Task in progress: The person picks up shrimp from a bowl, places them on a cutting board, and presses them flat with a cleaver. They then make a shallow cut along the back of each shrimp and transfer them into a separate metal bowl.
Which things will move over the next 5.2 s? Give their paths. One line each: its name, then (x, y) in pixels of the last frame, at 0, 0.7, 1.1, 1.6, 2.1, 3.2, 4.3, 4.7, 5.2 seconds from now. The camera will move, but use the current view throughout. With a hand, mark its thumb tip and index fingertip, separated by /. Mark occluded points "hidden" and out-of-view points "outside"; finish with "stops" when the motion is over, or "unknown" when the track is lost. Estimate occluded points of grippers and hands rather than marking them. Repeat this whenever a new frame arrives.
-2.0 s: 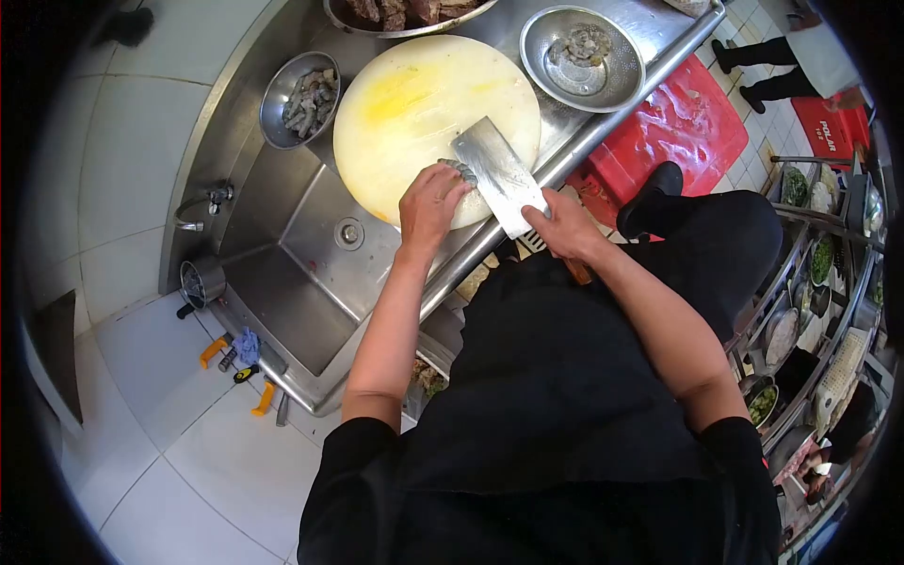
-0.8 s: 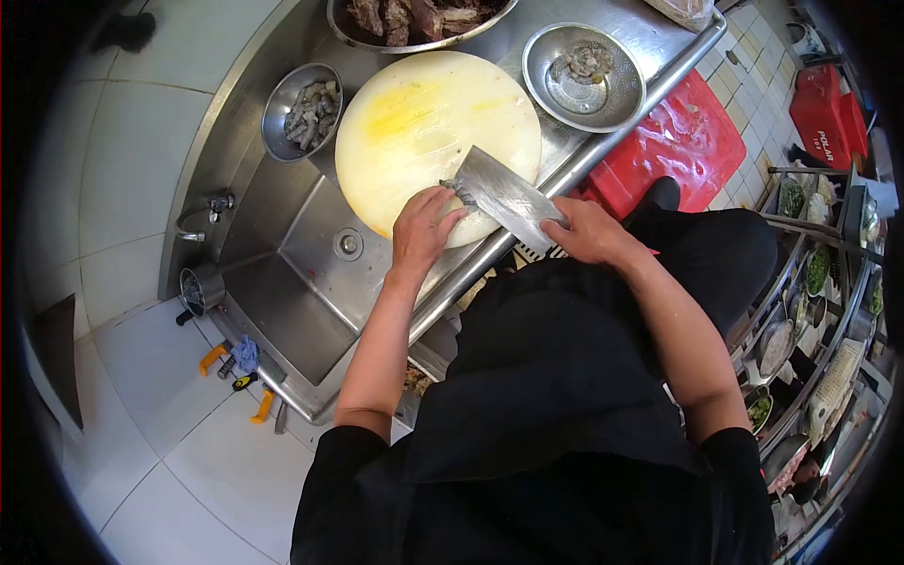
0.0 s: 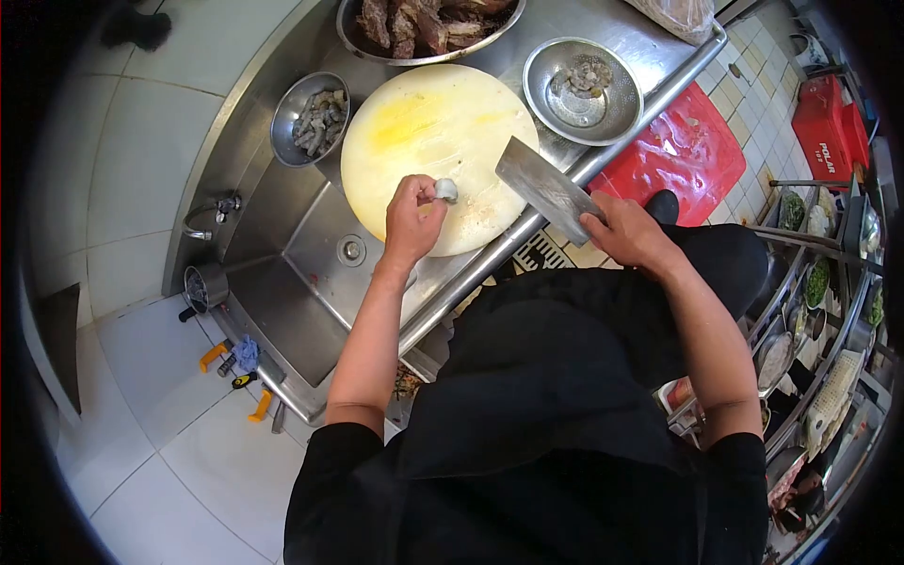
cleaver with wooden handle: (559, 199) (571, 188) (510, 198) (479, 195) (528, 225) (560, 172) (553, 169) (511, 201) (501, 219)
raw gray shrimp: (444, 189) (473, 197) (472, 203) (473, 204) (432, 199) (575, 80) hidden hidden hidden
raw gray shrimp: hidden hidden hidden hidden hidden hidden (478, 113) (460, 198) (460, 192)
left hand: (441, 201)/(435, 191) (460, 205)/(458, 201) (473, 214)/(460, 202) (475, 209)/(471, 201) (438, 197)/(436, 189) (569, 89)/(568, 73) (470, 107)/(482, 103) (460, 223)/(454, 201) (461, 211)/(454, 200)
right hand: (585, 219)/(594, 216) (599, 207)/(605, 203) (545, 229)/(549, 216) (515, 230)/(518, 222) (568, 256)/(571, 244) (597, 203)/(584, 183) (589, 191)/(589, 180) (550, 229)/(554, 219) (551, 252)/(549, 241)

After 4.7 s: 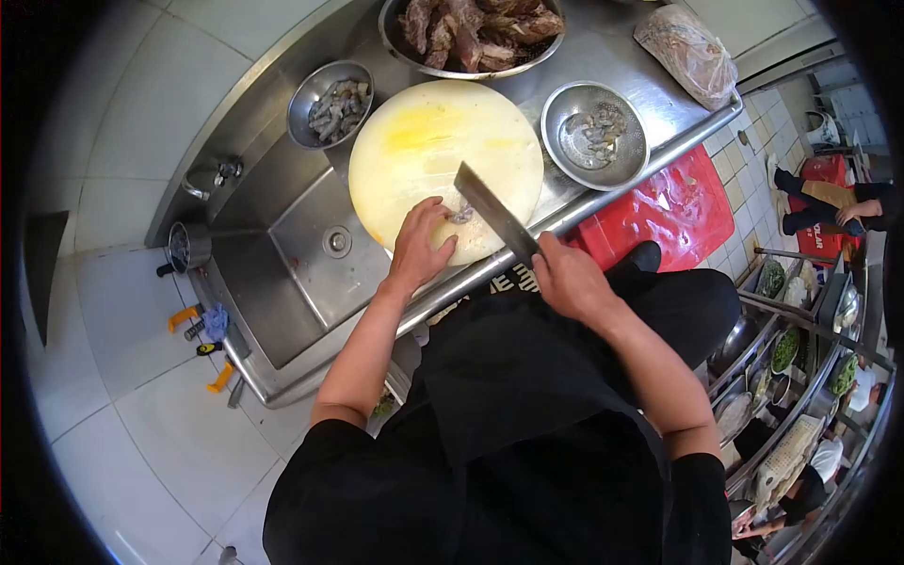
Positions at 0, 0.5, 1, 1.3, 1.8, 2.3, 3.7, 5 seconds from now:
cleaver with wooden handle: (508, 226) (496, 241) (498, 234) (550, 217) (557, 219) (566, 225) (556, 222) (508, 251)
raw gray shrimp: (459, 213) (460, 208) (451, 218) (463, 204) (526, 132) (609, 122) hidden hidden
raw gray shrimp: hidden hidden hidden hidden hidden hidden (467, 198) (431, 218)
left hand: (455, 237)/(453, 215) (457, 226)/(453, 214) (456, 226)/(447, 216) (470, 214)/(464, 192) (546, 140)/(539, 124) (604, 122)/(601, 117) (459, 208)/(452, 194) (440, 224)/(432, 209)
right hand: (539, 259)/(545, 250) (536, 280)/(536, 270) (536, 268)/(537, 257) (580, 253)/(587, 241) (582, 248)/(585, 234) (596, 257)/(587, 241) (581, 250)/(585, 240) (542, 286)/(546, 274)

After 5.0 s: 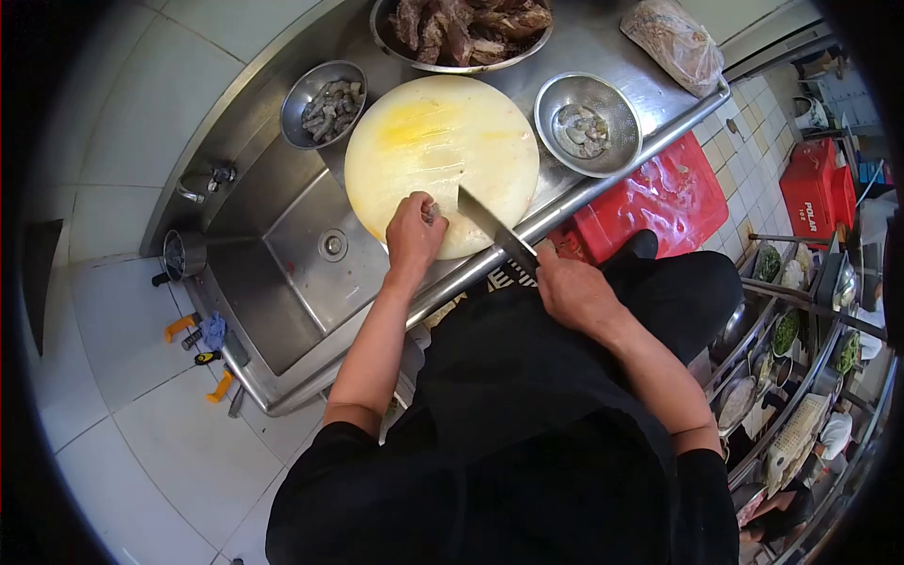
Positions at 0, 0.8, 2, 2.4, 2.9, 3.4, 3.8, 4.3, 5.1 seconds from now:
cleaver with wooden handle: (508, 240) (703, 136) (600, 140) (465, 200) (497, 225) (638, 157) (719, 165) (730, 165) (724, 156)
raw gray shrimp: (429, 212) (580, 142) hidden hidden hidden hidden hidden hidden hidden
raw gray shrimp: hidden hidden (456, 201) (454, 196) (457, 199) (472, 187) (571, 127) (593, 131) hidden
left hand: (439, 218)/(430, 203) (575, 150)/(580, 140) (436, 221)/(441, 208) (454, 213)/(448, 202) (451, 212)/(447, 205) (477, 193)/(479, 174) (579, 138)/(577, 119) (585, 129)/(587, 121) (568, 123)/(568, 113)
right hand: (545, 274)/(548, 261) (701, 152)/(696, 153) (614, 177)/(616, 169) (505, 237)/(509, 230) (538, 261)/(538, 250) (656, 194)/(653, 199) (718, 180)/(716, 179) (728, 181)/(724, 180) (720, 173)/(717, 175)

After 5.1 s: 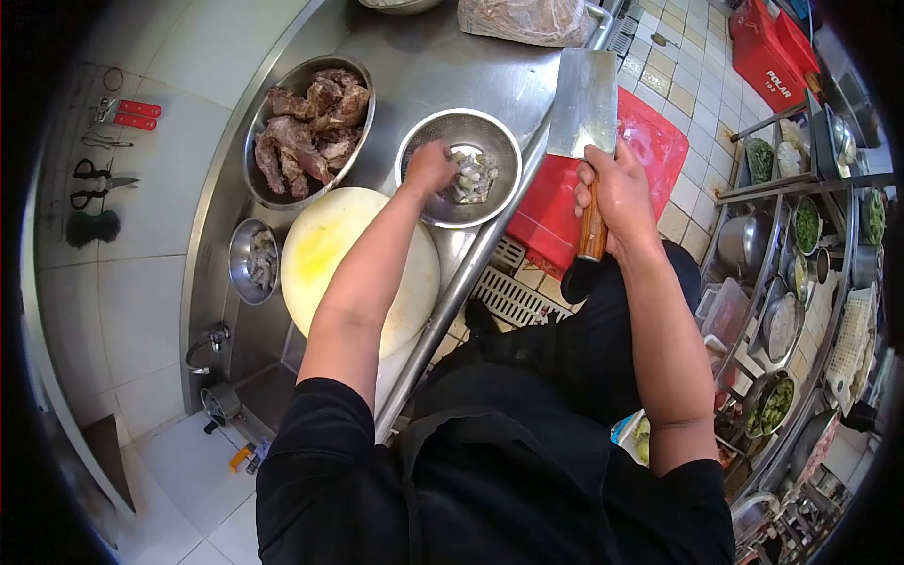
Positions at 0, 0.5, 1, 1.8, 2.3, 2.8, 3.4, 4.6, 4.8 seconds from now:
cleaver with wooden handle: (585, 124) (571, 126) (469, 172) (544, 133) (550, 151) (423, 249) (440, 294) (435, 304) (428, 300)
raw gray shrimp: hidden (445, 157) (401, 287) (453, 148) stops
raw gray shrimp: hidden hidden hidden hidden hidden (367, 309) (403, 310) stops
left hand: (449, 166)/(447, 155) (428, 168)/(437, 159) (376, 306)/(375, 300) (329, 213)/(309, 200) (273, 269)/(268, 268) (348, 302)/(355, 301) (403, 324)/(402, 310) (405, 323)/(390, 307) (405, 324)/(390, 308)
right hand: (588, 149)/(589, 151) (576, 151)/(577, 153) (500, 202)/(508, 202) (551, 159)/(551, 164) (559, 185)/(560, 184) (444, 279)/(447, 271) (451, 313)/(464, 311) (445, 324)/(460, 313) (440, 318)/(457, 308)

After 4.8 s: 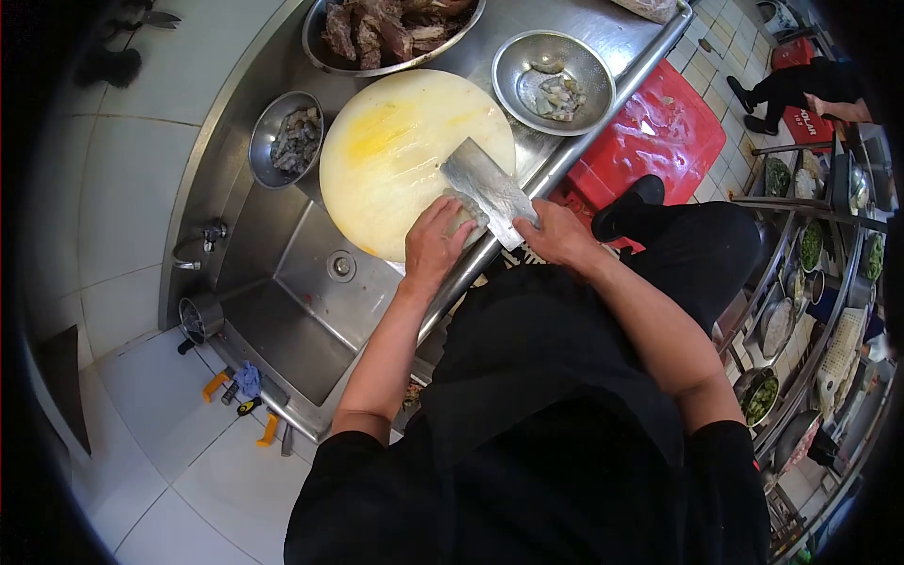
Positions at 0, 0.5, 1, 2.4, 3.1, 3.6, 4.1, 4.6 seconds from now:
cleaver with wooden handle: (503, 202) (514, 208) (529, 200) (481, 223) (648, 92) (677, 96) (663, 103) (639, 101)
raw gray shrimp: (469, 208) (472, 211) (474, 210) (410, 215) (501, 108) hidden hidden hidden
left hand: (471, 224)/(458, 203) (470, 225)/(456, 203) (457, 209)/(458, 189) (414, 217)/(406, 211) (518, 122)/(501, 96) (320, 98)/(317, 95) (300, 135)/(292, 121) (288, 130)/(278, 128)
right hand: (517, 221)/(530, 218) (534, 222)/(540, 214) (553, 225)/(568, 220) (533, 248)/(529, 237) (654, 118)/(650, 124) (680, 119)/(671, 121) (669, 127)/(662, 129) (641, 126)/(639, 127)

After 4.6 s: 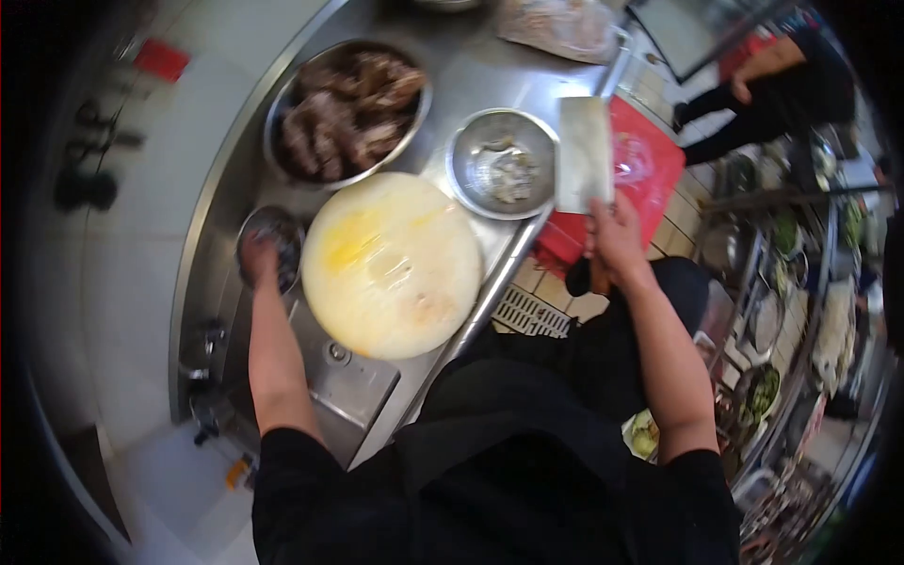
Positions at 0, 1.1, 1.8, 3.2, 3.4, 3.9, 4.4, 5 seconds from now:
cleaver with wooden handle: (586, 172) (456, 287) (458, 292) (462, 304) (478, 299) (484, 292) (412, 324) (464, 334)
raw gray shrimp: hidden (408, 290) (419, 295) (414, 314) (415, 313) (405, 302) (408, 326) (387, 329)
left hand: (266, 235)/(257, 232) (403, 299)/(402, 283) (424, 305)/(415, 297) (419, 329)/(406, 313) (415, 329)/(404, 311) (410, 312)/(394, 304) (415, 329)/(406, 321) (394, 328)/(389, 325)
right hand: (591, 198)/(589, 197) (472, 304)/(477, 301) (473, 311)/(480, 307) (484, 315)/(490, 299) (500, 313)/(512, 299) (509, 315)/(520, 307) (448, 337)/(452, 329) (501, 343)/(504, 332)

